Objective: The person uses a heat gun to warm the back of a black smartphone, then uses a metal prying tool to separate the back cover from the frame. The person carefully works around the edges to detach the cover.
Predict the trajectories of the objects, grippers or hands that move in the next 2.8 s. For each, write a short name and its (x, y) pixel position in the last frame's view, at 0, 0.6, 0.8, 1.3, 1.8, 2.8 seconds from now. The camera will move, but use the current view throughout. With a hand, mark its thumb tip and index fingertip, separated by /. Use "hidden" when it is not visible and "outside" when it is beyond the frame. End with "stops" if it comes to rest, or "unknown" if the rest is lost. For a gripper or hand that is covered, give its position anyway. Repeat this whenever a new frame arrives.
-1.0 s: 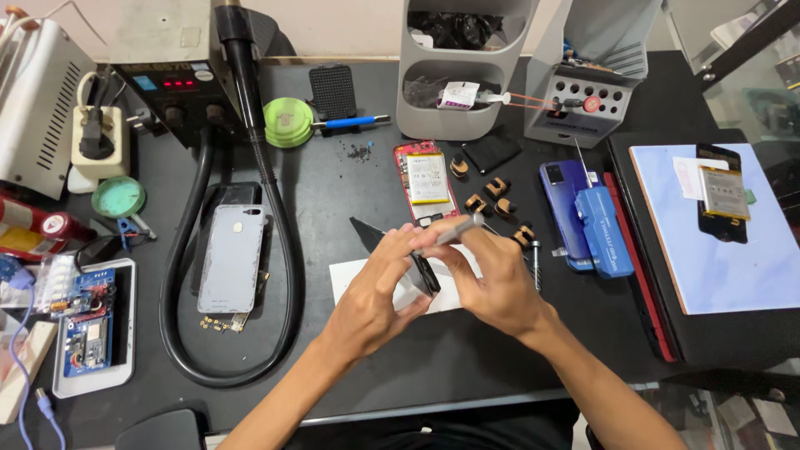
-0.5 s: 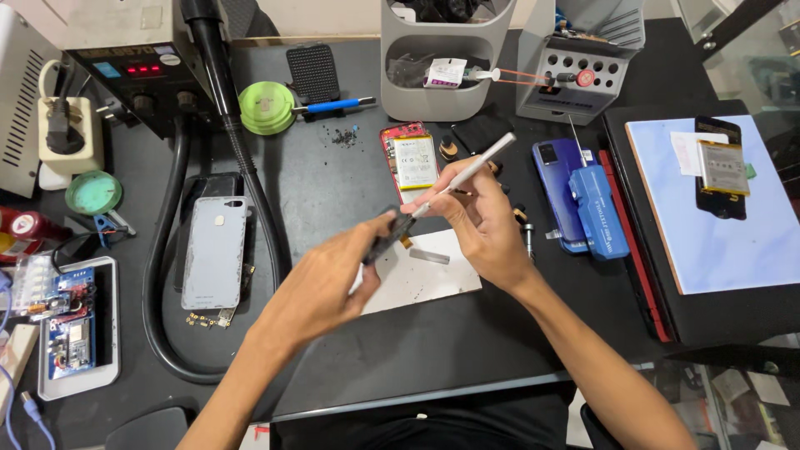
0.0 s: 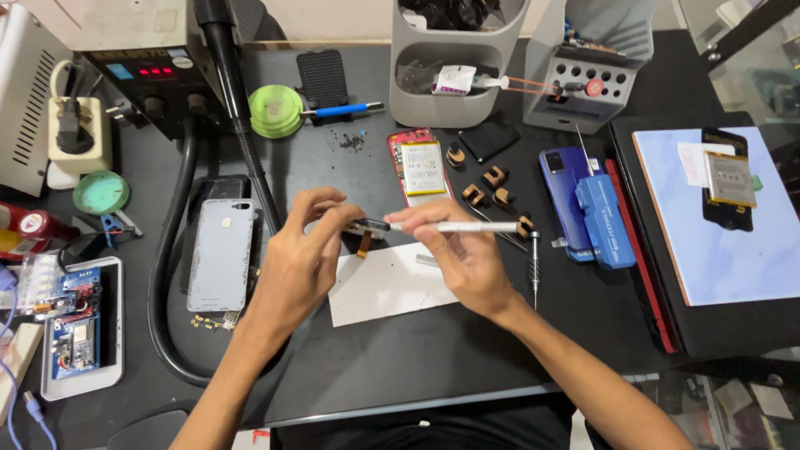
silver metal prying tool: (455, 226) (458, 215) (459, 213) (440, 227) (439, 236) (434, 242)
left hand: (336, 233)/(356, 211) (345, 240)/(365, 201) (348, 239)/(372, 196) (353, 234)/(366, 196) (354, 231)/(367, 196) (360, 223)/(366, 199)
right hand: (420, 230)/(411, 224) (428, 216)/(416, 215) (431, 213)/(418, 212) (412, 227)/(401, 222) (410, 234)/(401, 228) (408, 242)/(402, 239)

